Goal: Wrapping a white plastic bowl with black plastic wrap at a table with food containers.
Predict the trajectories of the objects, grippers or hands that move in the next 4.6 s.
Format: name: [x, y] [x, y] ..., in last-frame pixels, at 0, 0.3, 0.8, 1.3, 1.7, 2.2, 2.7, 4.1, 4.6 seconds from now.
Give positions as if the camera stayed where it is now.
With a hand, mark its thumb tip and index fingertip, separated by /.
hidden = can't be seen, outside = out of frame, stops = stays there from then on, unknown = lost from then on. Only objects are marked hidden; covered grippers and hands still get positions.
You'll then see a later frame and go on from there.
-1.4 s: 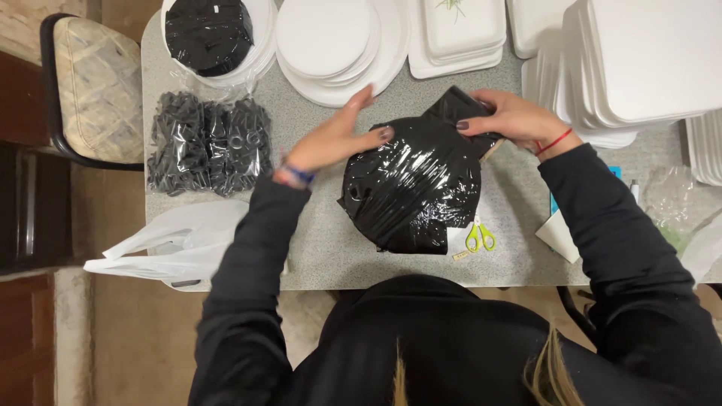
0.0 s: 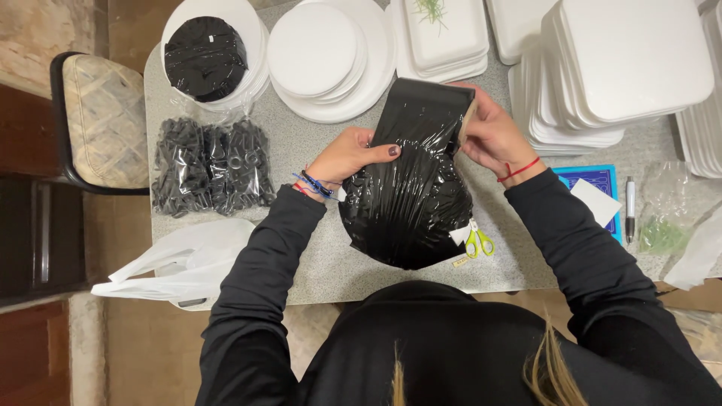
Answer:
round white bowl covered in black plastic wrap: [406, 203] [407, 200] [397, 174] [394, 143] [392, 127] [406, 106] [404, 89] [399, 190] [395, 169]
roll of black plastic wrap: [431, 104] [446, 108] [477, 156] [449, 202] [443, 213] [425, 220] [411, 228] [450, 213] [456, 204]
left hand: [394, 152]/[398, 155] [388, 149]/[380, 126] [357, 129]/[366, 119] [348, 104]/[354, 104] [335, 90]/[346, 89] [344, 77]/[350, 76] [345, 68]/[344, 67] [348, 191]/[346, 153] [343, 191]/[328, 149]
right hand: [455, 127]/[445, 88] [468, 109]/[463, 82] [486, 150]/[466, 130] [466, 180]/[452, 161] [457, 198]/[445, 177] [433, 205]/[426, 189] [417, 218]/[408, 199] [458, 198]/[444, 176] [453, 186]/[450, 168]

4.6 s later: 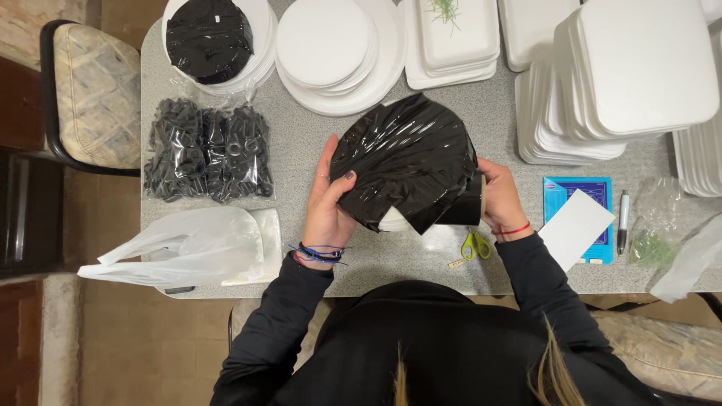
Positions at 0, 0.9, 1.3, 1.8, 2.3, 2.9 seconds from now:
round white bowl covered in black plastic wrap: [404, 161] [397, 124] [383, 116] [383, 106] [400, 123] [433, 167]
roll of black plastic wrap: [458, 201] [406, 208] [416, 220] [415, 225] [426, 222] [441, 210]
left hand: [351, 179]/[336, 136] [350, 155]/[320, 119] [346, 149]/[307, 116] [352, 142]/[308, 105] [370, 164]/[328, 111] [353, 182]/[359, 146]
right hand: [457, 183]/[454, 165] [421, 192]/[424, 163] [435, 192]/[427, 165] [429, 215]/[419, 188] [435, 213]/[424, 191] [456, 195]/[456, 161]

